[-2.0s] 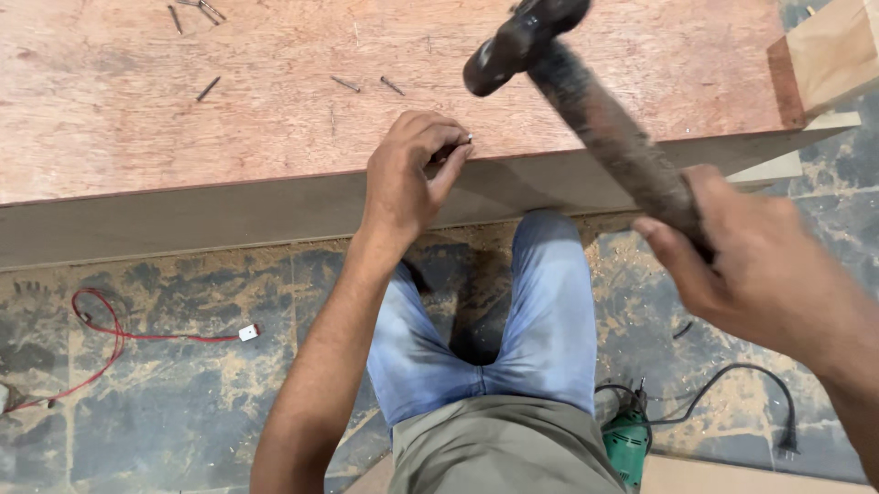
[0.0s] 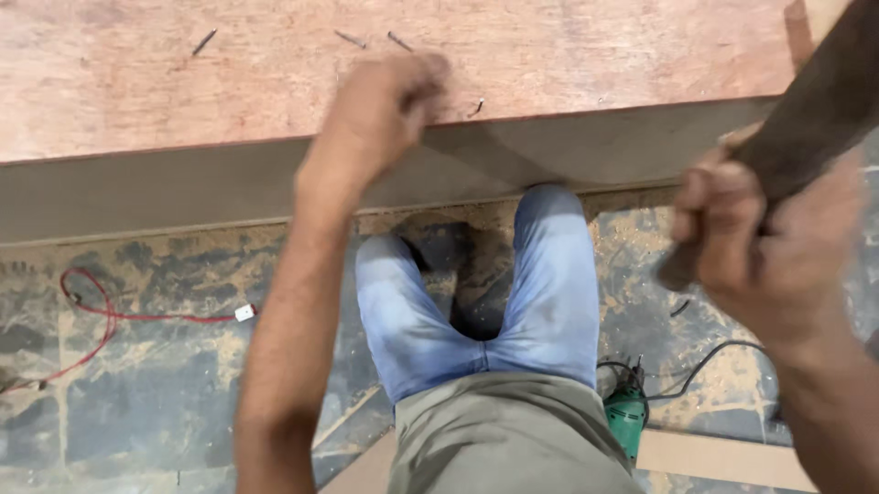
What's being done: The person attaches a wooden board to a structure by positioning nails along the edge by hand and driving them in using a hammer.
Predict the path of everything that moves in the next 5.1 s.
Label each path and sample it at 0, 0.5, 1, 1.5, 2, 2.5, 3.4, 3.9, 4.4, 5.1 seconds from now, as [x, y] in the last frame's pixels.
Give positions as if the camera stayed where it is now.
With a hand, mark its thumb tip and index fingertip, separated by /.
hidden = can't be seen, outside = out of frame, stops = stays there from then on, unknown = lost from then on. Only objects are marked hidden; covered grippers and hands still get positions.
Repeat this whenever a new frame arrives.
ball-peen hammer with wooden handle: [810, 117] [544, 137] [542, 154] [602, 153] [535, 158] [489, 173] [514, 132] [461, 135] [450, 102] [424, 113]
small steel nail: [400, 41] [373, 69] [341, 102] [354, 119] [360, 109] [323, 117] [325, 129] stops
right hand: [614, 191]/[649, 175] [586, 216]/[608, 205] [564, 224]/[590, 204] [580, 213]/[610, 192] [536, 208]/[562, 199] [479, 223]/[498, 225] [517, 199]/[545, 196] [487, 203]/[521, 195] [491, 184]/[528, 163] [487, 192]/[518, 181]

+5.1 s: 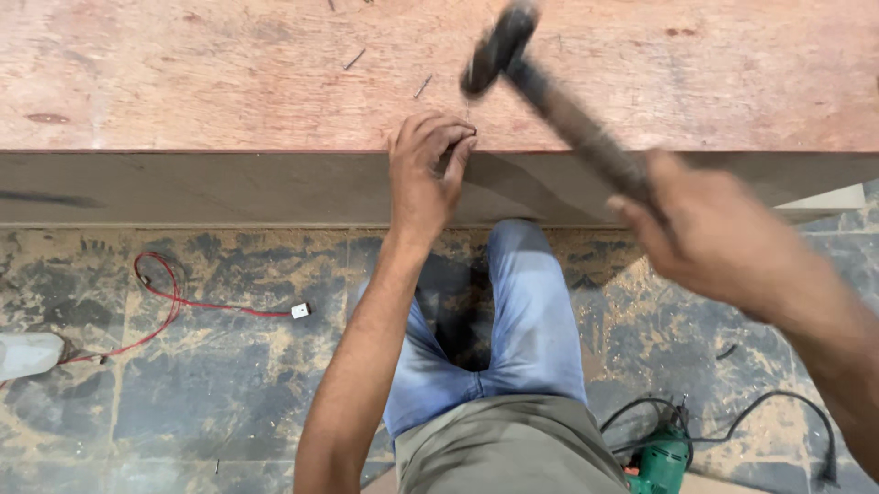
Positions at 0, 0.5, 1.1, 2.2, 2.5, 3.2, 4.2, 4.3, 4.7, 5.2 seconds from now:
ball-peen hammer with wooden handle: [577, 130] [570, 143] [591, 185] [585, 168] [544, 185] [543, 182] [542, 190] [543, 190] [511, 128] [453, 149]
small steel nail: [422, 86] [422, 86] [422, 86] hidden hidden [360, 125] [365, 120] [366, 121] [370, 126] [363, 129]
left hand: [472, 139]/[468, 132] [471, 142]/[469, 132] [459, 153]/[452, 111] [431, 87]/[415, 63] [418, 78]/[407, 71] [361, 131]/[361, 117] [365, 126]/[355, 125] [367, 127]/[355, 125] [369, 136]/[358, 130] [370, 139]/[359, 131]
right hand: [631, 205]/[659, 198] [603, 208]/[633, 199] [588, 240]/[602, 239] [590, 225]/[602, 224] [573, 236]/[594, 215] [556, 245]/[578, 224] [542, 243]/[564, 231] [542, 243]/[564, 231] [534, 213]/[560, 188] [494, 216]/[528, 205]

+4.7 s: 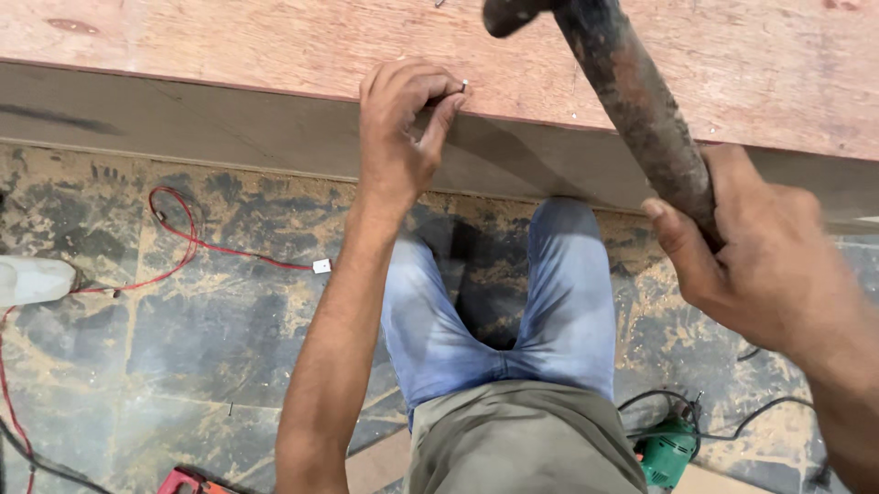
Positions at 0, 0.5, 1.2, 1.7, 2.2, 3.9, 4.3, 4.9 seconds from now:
ball-peen hammer with wooden handle: [643, 110] [559, 126] [621, 154] [656, 178] [636, 180] [595, 136] [537, 147] [554, 135]
left hand: [462, 97]/[451, 89] [460, 101]/[451, 90] [484, 129]/[446, 71] [409, 106]/[383, 88] [450, 109]/[431, 92] [420, 11]/outside [401, 19]/[399, 26] [316, 85]/[317, 71]
right hand: [652, 216]/[691, 190] [599, 212]/[641, 203] [611, 207]/[642, 199] [636, 237]/[657, 242] [618, 237]/[635, 242] [571, 212]/[599, 189] [566, 231]/[585, 207] [572, 215]/[596, 191]

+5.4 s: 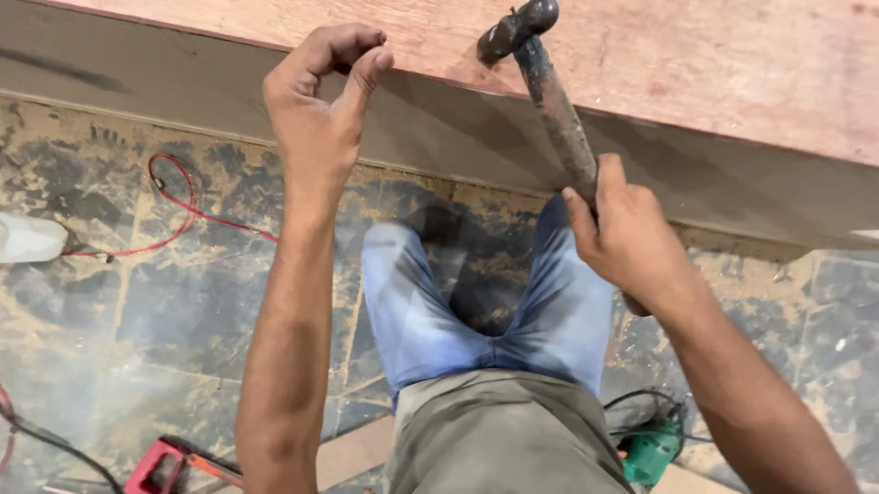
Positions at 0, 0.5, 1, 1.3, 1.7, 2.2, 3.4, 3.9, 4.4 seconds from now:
ball-peen hammer with wooden handle: [563, 126] [571, 145] [554, 146] [556, 148] [564, 143] [531, 44] [529, 88] [510, 113] [446, 97]
small steel nail: [382, 38] [366, 31] [378, 32] [376, 27] [378, 27] [382, 38] [385, 45] stops
left hand: [383, 48]/[372, 32] [357, 37]/[342, 31] [356, 36]/[344, 24] [355, 37]/[344, 27] [358, 43]/[344, 31] [356, 38]/[343, 24] [359, 70]/[335, 3] [355, 62]/outside [350, 60]/[339, 8]
right hand: [569, 194]/[596, 177] [559, 205]/[586, 197] [528, 211]/[544, 206] [532, 211]/[553, 212] [549, 208]/[569, 205] [552, 151]/[592, 131] [503, 148]/[524, 141] [491, 178]/[510, 185] [474, 170]/[508, 152]

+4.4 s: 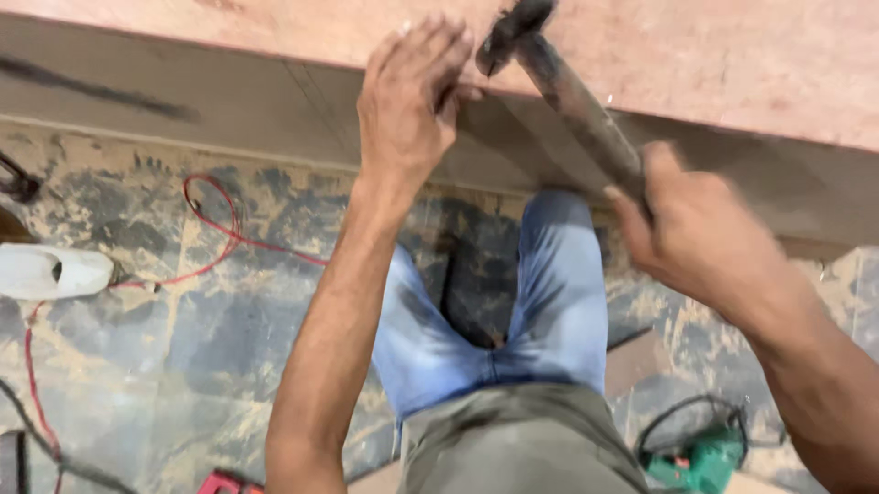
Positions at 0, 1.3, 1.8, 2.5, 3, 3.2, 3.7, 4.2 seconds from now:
ball-peen hammer with wooden handle: [584, 121] [585, 137] [779, 149] [577, 137] [603, 133] [711, 168] outside outside
left hand: [468, 86]/[470, 35] [463, 185]/[473, 146] [459, 180]/[468, 153] [466, 183]/[470, 155] [477, 155]/[482, 127] [465, 94]/[474, 25] [718, 137]/[756, 80] outside
right hand: [614, 192]/[654, 174] [592, 202]/[622, 189] [656, 193]/[673, 178] [576, 196]/[609, 177] [606, 183]/[632, 162] [685, 231]/[698, 238] [845, 307]/[838, 326] outside

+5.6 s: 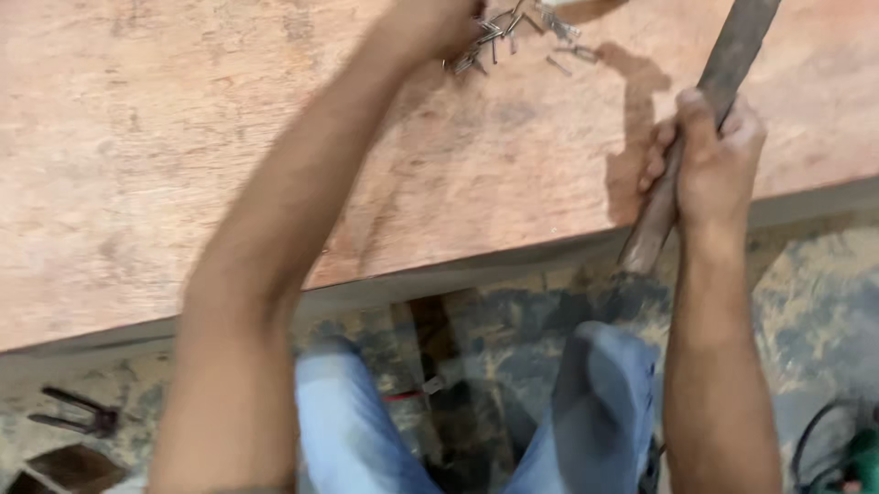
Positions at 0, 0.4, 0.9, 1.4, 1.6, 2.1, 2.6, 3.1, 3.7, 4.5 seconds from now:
ball-peen hammer with wooden handle: [714, 96] [700, 121] [695, 136] [675, 201] [668, 211] [664, 301] [623, 276] [589, 267] [761, 257] [610, 311]
left hand: [471, 34]/[469, 28] [476, 61]/[468, 57] [532, 106]/[535, 102] [445, 254]/[439, 246] [439, 258]/[431, 254] [438, 259]/[428, 253] [441, 266]/[432, 259] [441, 267]/[435, 259] [441, 266]/[436, 259] [444, 273]/[431, 221]
right hand: [691, 94]/[682, 123] [680, 104]/[680, 118] [679, 111]/[677, 132] [685, 134]/[670, 153] [680, 134]/[665, 160] [652, 389]/[647, 372] [655, 367]/[664, 307] [667, 346]/[683, 311] [705, 341]/[727, 328] [609, 375]/[623, 375]

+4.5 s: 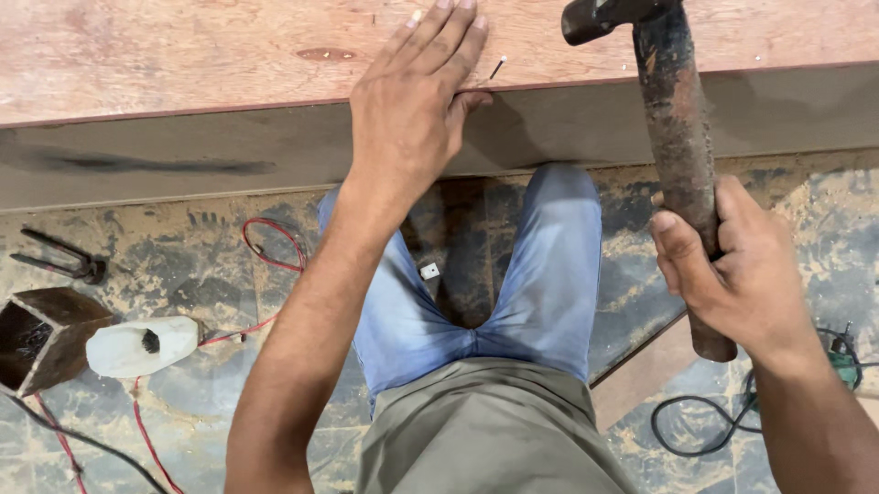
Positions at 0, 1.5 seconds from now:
ball-peen hammer with wooden handle: [679, 144] [523, 243]
left hand: [484, 99]/[483, 18] [446, 94]/[435, 16]
right hand: [660, 215]/[672, 218] [558, 217]/[555, 202]

